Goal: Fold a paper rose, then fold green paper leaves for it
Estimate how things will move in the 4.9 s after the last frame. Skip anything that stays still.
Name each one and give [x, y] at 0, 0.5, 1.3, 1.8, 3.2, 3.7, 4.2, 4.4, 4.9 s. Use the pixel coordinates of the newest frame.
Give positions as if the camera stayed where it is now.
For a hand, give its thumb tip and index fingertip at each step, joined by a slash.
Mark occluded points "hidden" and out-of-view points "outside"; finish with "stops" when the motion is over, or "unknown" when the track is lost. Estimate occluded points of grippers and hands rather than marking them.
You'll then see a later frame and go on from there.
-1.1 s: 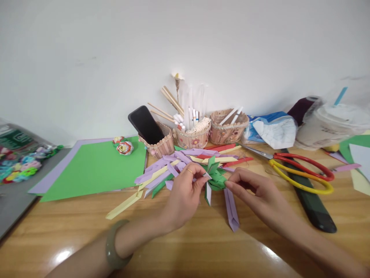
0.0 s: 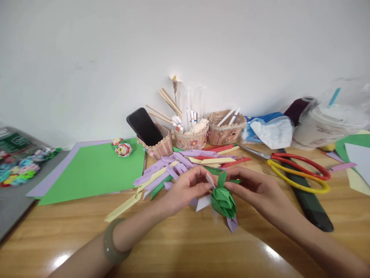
green and lilac origami flower: [221, 197] [221, 201] [222, 195] [221, 206] [223, 213] [219, 211] [217, 205] [217, 205] [218, 210]
left hand: [217, 184]/[211, 183] [217, 188]/[219, 183] [215, 193]/[222, 191] [219, 199]/[219, 200] [222, 195]/[215, 189] [215, 194]/[215, 195] [213, 189]/[215, 188] [213, 192]/[212, 191] [212, 195]/[212, 194]
right hand: [223, 182]/[220, 181] [225, 190]/[218, 183] [231, 195]/[223, 188] [226, 200]/[227, 205] [221, 190]/[224, 197] [225, 194]/[224, 199] [224, 190]/[221, 194] [224, 190]/[221, 194] [224, 195]/[220, 198]

